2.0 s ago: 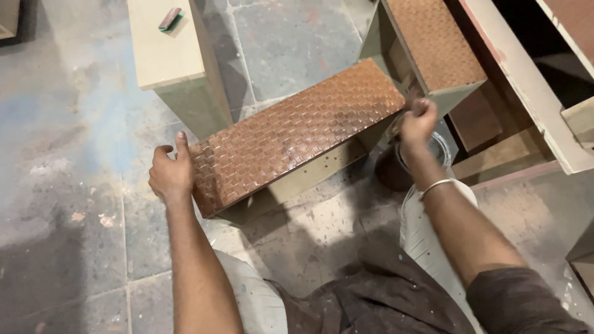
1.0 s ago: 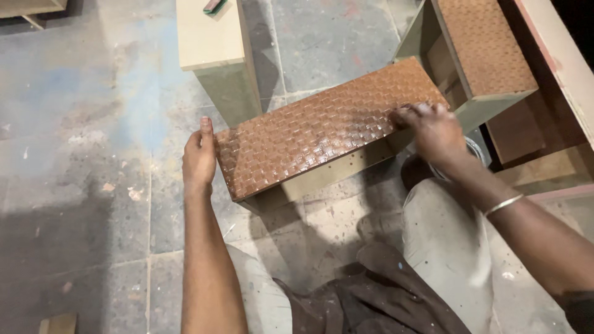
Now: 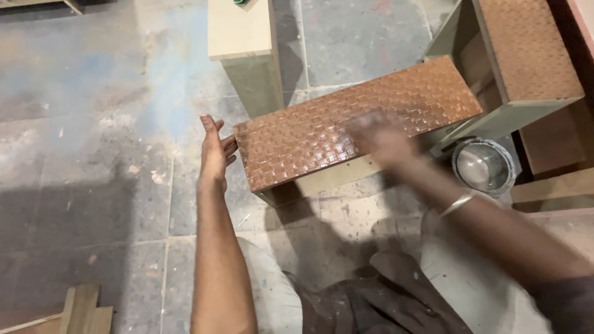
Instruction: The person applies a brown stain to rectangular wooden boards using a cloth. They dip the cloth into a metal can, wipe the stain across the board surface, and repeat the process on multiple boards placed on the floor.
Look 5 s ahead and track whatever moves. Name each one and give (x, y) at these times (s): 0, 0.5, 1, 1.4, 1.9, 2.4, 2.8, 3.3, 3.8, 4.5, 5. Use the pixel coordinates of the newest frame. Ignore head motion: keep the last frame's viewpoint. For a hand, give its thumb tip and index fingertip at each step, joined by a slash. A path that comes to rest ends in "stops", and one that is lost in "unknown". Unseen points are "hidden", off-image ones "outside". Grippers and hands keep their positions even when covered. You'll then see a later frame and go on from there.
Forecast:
brown stain-soaked cloth: (364, 126) (285, 135) (431, 62) (245, 126) (450, 72) (373, 133) (300, 168) (492, 143) (503, 188) (470, 182) (479, 184)
long drawer with woven-textured brown front: (357, 122) (366, 118) (346, 120) (377, 112) (351, 136) (363, 128) (363, 115) (347, 130) (363, 140) (364, 148) (376, 143)
left hand: (203, 117)/(220, 122) (185, 133)/(221, 135) (188, 135)/(214, 140) (188, 150)/(224, 153) (232, 122)/(225, 129) (210, 114)/(235, 128) (201, 109)/(229, 121) (223, 112)/(217, 114) (366, 184)/(372, 180) (359, 167)/(360, 159) (358, 167)/(360, 154)
right hand: (357, 143)/(347, 125) (281, 155)/(278, 145) (430, 83)/(426, 69) (252, 143)/(242, 130) (447, 78)/(443, 67) (378, 154)/(365, 141) (312, 196)/(292, 184) (489, 150)/(493, 123) (531, 175)/(502, 172) (473, 191)/(458, 184) (478, 189)/(478, 191)

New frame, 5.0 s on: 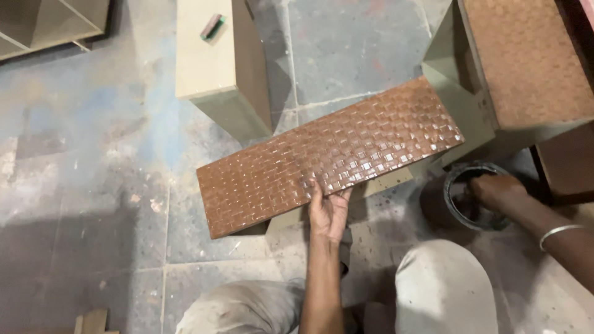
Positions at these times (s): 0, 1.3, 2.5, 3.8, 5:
brown stain-soaked cloth: (476, 188) hidden (478, 206) (484, 231) hidden
long drawer with woven-textured brown front: (329, 156) (384, 109) (418, 74) (342, 64) (342, 64)
round metal stain can: (466, 198) (466, 198) (466, 198) (474, 216) outside
left hand: (312, 182)/(321, 166) (339, 120)/(340, 107) (364, 54)/(385, 60) (466, 232)/(446, 235) (108, 300)/(106, 263)
right hand: (475, 195)/(476, 196) (497, 208)/(494, 191) (474, 212)/(491, 220) (480, 229)/(481, 226) (150, 298)/(196, 245)

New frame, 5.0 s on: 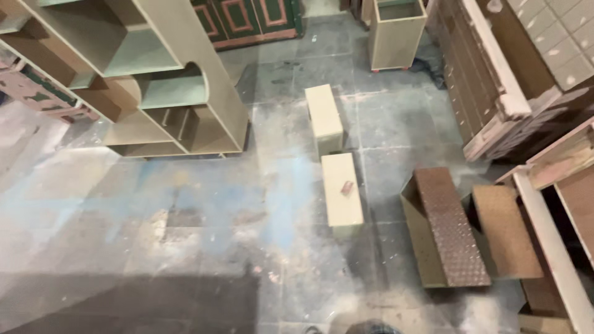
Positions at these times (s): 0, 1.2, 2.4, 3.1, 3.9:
brown stain-soaked cloth: hidden (315, 201) (332, 244) (334, 259) (322, 255)
round metal stain can: (371, 328) (302, 203) (329, 255) (335, 247) (322, 233)
small reddish sandpaper piece: (347, 187) (347, 187) (347, 187) (347, 187) (387, 175)
left hand: (369, 311)/(352, 299) (293, 207)/(288, 206) (322, 243)/(332, 239) (328, 238)/(340, 237) (372, 163)/(378, 160)
right hand: (402, 307)/(403, 295) (322, 199)/(320, 199) (328, 241)/(335, 245) (329, 259)/(339, 261) (325, 249)/(327, 260)

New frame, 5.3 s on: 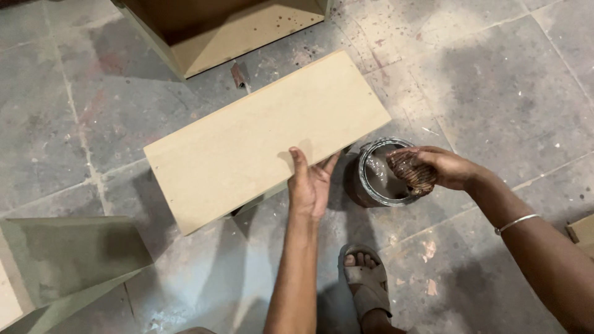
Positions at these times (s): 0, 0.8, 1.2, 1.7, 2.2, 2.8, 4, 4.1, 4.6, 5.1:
brown stain-soaked cloth: (411, 170) (395, 173) (413, 193) (349, 195) (270, 212) (323, 190) (403, 134) (378, 146) (410, 138) (384, 168)
short drawer with smooth front: (267, 139) (270, 138) (270, 138) (298, 130) (302, 115) (293, 126) (280, 130) (277, 132) (278, 135) (276, 145)
left hand: (293, 153)/(314, 138) (330, 196)/(337, 190) (362, 201)/(362, 191) (190, 165)/(186, 152) (154, 176)/(170, 162) (160, 173)/(173, 170) (292, 150)/(279, 136) (294, 150)/(281, 137) (298, 149)/(285, 141) (306, 152)/(281, 134)
right hand: (415, 160)/(394, 157) (392, 187)/(392, 178) (409, 195)/(403, 181) (357, 181)/(348, 178) (274, 209)/(278, 195) (313, 186)/(326, 180) (393, 130)/(409, 129) (362, 147)/(378, 141) (419, 132)/(418, 120) (380, 173)/(386, 167)

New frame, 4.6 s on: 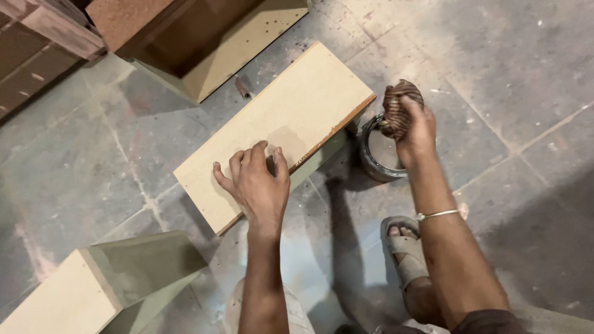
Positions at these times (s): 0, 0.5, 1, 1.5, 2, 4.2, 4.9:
brown stain-soaked cloth: (399, 108) (393, 142) (443, 144) (405, 109) (327, 82) (224, 126) (195, 232)
short drawer with smooth front: (276, 137) (277, 146) (268, 151) (274, 153) (278, 151) (284, 128) (290, 118)
left hand: (278, 151)/(266, 146) (287, 152)/(261, 140) (288, 153)/(265, 139) (289, 154)/(274, 148) (289, 158)/(278, 149) (148, 215)/(180, 199) (159, 214)/(189, 195)
right hand: (406, 100)/(405, 86) (390, 148)/(396, 140) (439, 130)/(438, 134) (419, 103)/(393, 86) (347, 94)/(315, 78) (233, 131)/(209, 127) (215, 233)/(184, 232)

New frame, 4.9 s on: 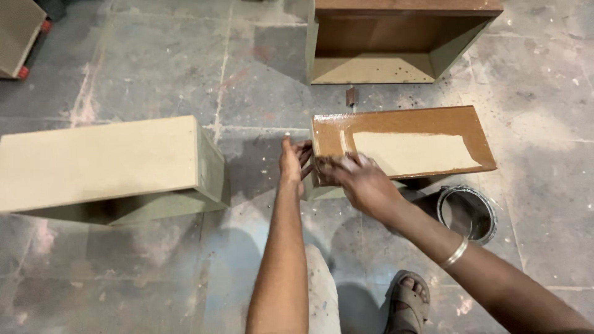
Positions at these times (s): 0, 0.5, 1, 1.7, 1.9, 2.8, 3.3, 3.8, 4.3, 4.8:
brown stain-soaked cloth: (332, 168) (329, 151) (487, 156) (468, 134) (423, 133) (338, 121) (406, 168) (349, 160) (477, 127) (379, 125)
short drawer with smooth front: (401, 145) (402, 145) (393, 148) (388, 146) (400, 149) (414, 152) (391, 149) (410, 150) (396, 150) (405, 153)
left hand: (284, 137)/(310, 141) (282, 133)/(309, 138) (299, 123)/(307, 127) (273, 134)/(293, 139) (278, 134)/(299, 139) (278, 136)/(299, 140) (291, 121)/(292, 134) (272, 130)/(301, 136) (277, 130)/(296, 142) (280, 134)/(300, 146)
right hand: (348, 179)/(325, 162) (336, 165)/(317, 150) (481, 174)/(483, 150) (464, 157)/(456, 130) (418, 142)/(422, 125) (347, 135)/(336, 120) (422, 188)/(406, 162) (355, 179)/(345, 161) (473, 140)/(463, 119) (389, 137)/(380, 116)

